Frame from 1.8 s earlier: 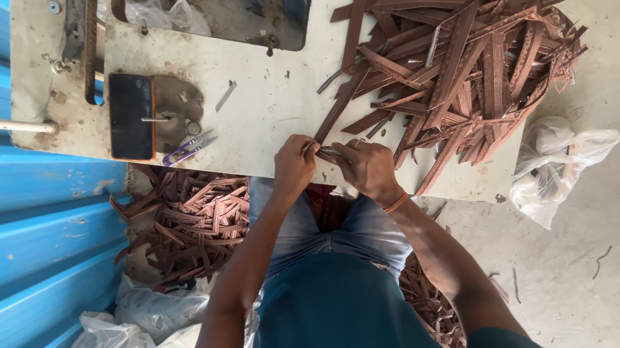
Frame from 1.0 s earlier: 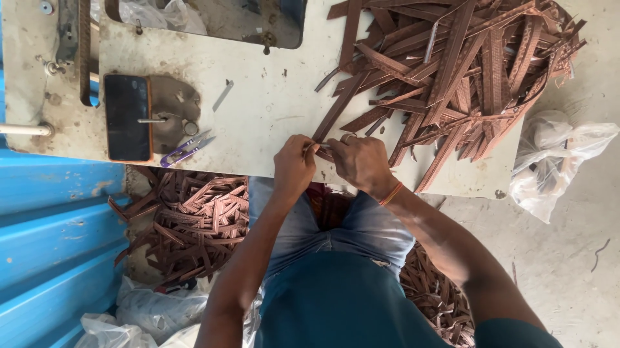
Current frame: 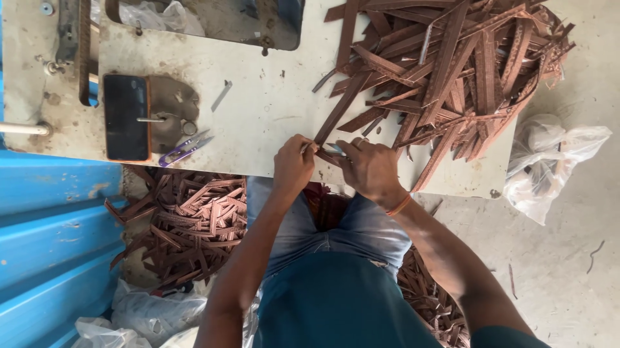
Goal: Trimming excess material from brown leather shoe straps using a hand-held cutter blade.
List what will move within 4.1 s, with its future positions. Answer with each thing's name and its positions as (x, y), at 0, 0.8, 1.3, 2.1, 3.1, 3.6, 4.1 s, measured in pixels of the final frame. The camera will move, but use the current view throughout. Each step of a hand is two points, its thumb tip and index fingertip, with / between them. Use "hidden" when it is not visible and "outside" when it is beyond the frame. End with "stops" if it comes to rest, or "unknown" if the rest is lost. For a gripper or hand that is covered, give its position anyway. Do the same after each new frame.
green-handled thread snips: (334, 149) (330, 149) (328, 149) (326, 148) (330, 151) (342, 155) (340, 163)
left hand: (312, 145)/(312, 146) (310, 144)/(310, 148) (309, 144)/(310, 147) (309, 145)/(312, 147) (308, 146)/(310, 148) (315, 149)/(310, 142) (299, 147)/(296, 150)
right hand: (338, 154)/(339, 148) (335, 155)/(334, 144) (332, 153)/(334, 150) (331, 149)/(333, 150) (330, 155)/(330, 149) (332, 162)/(342, 145) (330, 168)/(342, 150)

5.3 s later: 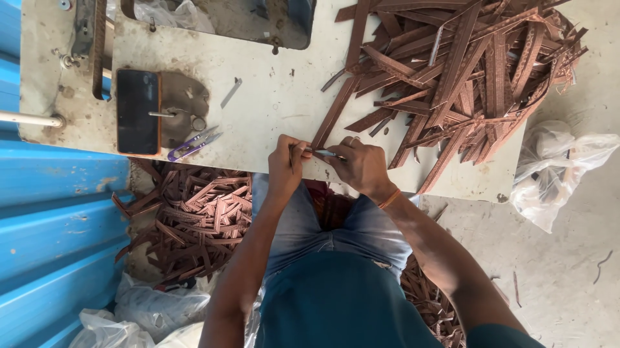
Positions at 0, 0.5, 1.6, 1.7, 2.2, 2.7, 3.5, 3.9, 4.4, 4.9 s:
green-handled thread snips: (328, 154) (331, 152) (334, 155) (328, 155) (323, 154) (339, 168) (468, 61) (436, 110) (387, 144) (339, 160)
brown V-shaped leather strap: (458, 54) (458, 54) (458, 54) (458, 54) (458, 54) (458, 54) (472, 36) (402, 83) (329, 130) (336, 126)
left hand: (301, 142)/(299, 146) (302, 143)/(299, 148) (299, 147)/(298, 150) (301, 148)/(299, 151) (298, 150)/(297, 152) (289, 184)/(288, 190) (325, 196)/(326, 191) (325, 181)/(328, 176) (318, 149)/(318, 148) (322, 156)/(317, 145)
right hand: (326, 158)/(331, 152) (326, 158)/(331, 148) (329, 161)/(334, 146) (325, 160)/(328, 148) (321, 157)/(325, 152) (332, 171)/(342, 153) (457, 66)/(476, 55) (434, 98)/(429, 98) (372, 134)/(363, 127) (334, 163)/(336, 159)

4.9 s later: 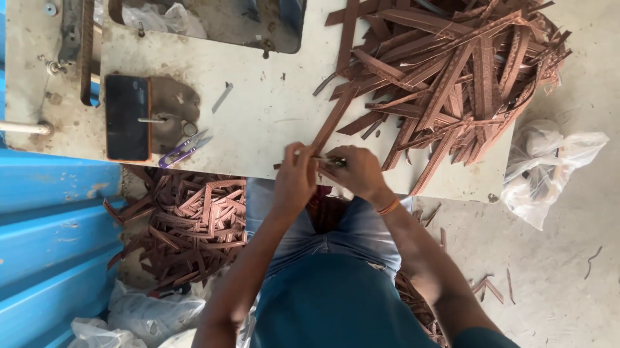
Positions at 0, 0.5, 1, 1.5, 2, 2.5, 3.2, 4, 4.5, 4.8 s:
green-handled thread snips: (331, 161) (335, 165) (326, 162) (324, 161) stops
left hand: (314, 158)/(309, 148) (309, 154)/(309, 152) (308, 152)/(309, 152) (311, 153)/(311, 153) (308, 151)/(307, 153) (311, 153)/(310, 153) (306, 153)/(307, 152) stops

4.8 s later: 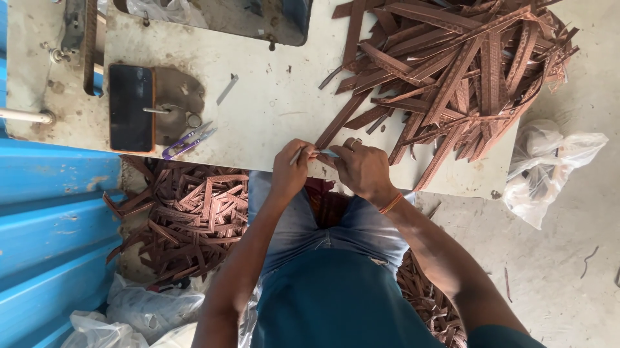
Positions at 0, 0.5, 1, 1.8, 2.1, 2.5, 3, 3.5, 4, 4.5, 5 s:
green-handled thread snips: (329, 153) (330, 150) (329, 151) (343, 154) (335, 155) (326, 150) (325, 153) (338, 154) (332, 154) stops
right hand: (334, 156)/(331, 149) (333, 155)/(333, 147) (332, 153)/(330, 148) (336, 159)/(346, 147) (332, 158)/(338, 147) (328, 151)/(330, 150) (328, 154)/(330, 150) (329, 161)/(339, 146) (333, 159)/(337, 149) (331, 157)/(332, 149) (330, 159)/(331, 152)

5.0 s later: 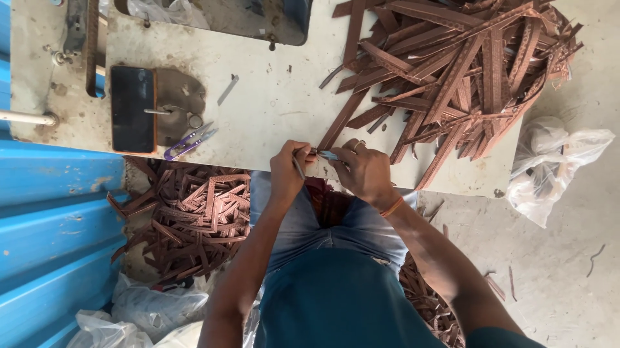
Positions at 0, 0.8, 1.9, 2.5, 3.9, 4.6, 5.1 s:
green-handled thread snips: (329, 156) (361, 167) (469, 175) (491, 199) (375, 176) (374, 181) (380, 177)
brown V-shaped leather strap: (338, 124) (358, 130) hidden hidden hidden hidden hidden
brown V-shaped leather strap: (442, 152) (442, 152) (454, 170) (465, 175) (368, 149) (363, 147) (358, 145)
left hand: (307, 148)/(308, 148) (243, 142)/(247, 144) (341, 218)/(342, 212) (347, 215)/(351, 205) (342, 172)/(341, 160) (347, 165)/(342, 161) (345, 166)/(341, 162)
right hand: (331, 160)/(332, 153) (350, 170)/(357, 165) (459, 169)/(465, 161) (482, 196)/(478, 189) (367, 170)/(373, 162) (368, 180)/(371, 168) (371, 176)/(375, 169)

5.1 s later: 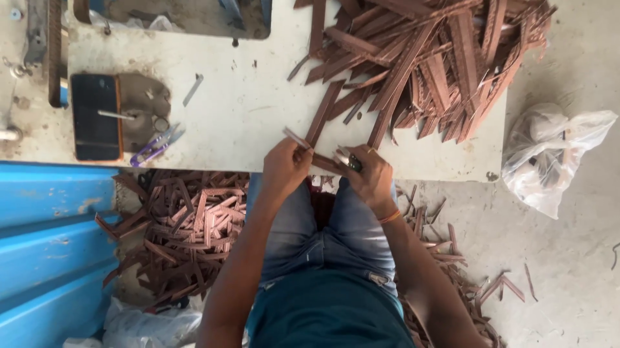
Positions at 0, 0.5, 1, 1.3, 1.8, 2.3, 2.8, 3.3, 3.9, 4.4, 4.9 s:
green-handled thread snips: (350, 160) (347, 159) (341, 160) (330, 156) (323, 153) (321, 149) (323, 154) (343, 154) (318, 148) (320, 148) (323, 148)
left hand: (312, 153)/(307, 150) (312, 151)/(309, 149) (311, 150)/(312, 148) (308, 148)/(307, 146) (307, 149)/(307, 147) (305, 147)/(306, 144) (306, 151)/(307, 149) (299, 148)/(301, 148) (303, 150)/(301, 146) (297, 143)/(300, 144) (296, 146)/(299, 146)
right hand: (340, 160)/(344, 152) (338, 163)/(341, 146) (327, 163)/(335, 143) (330, 159)/(332, 148) (325, 158)/(328, 152) (327, 155)/(327, 146) (329, 159)/(329, 154) (330, 156)/(340, 141) (320, 151)/(321, 145) (325, 152)/(323, 144) (323, 155)/(327, 147)

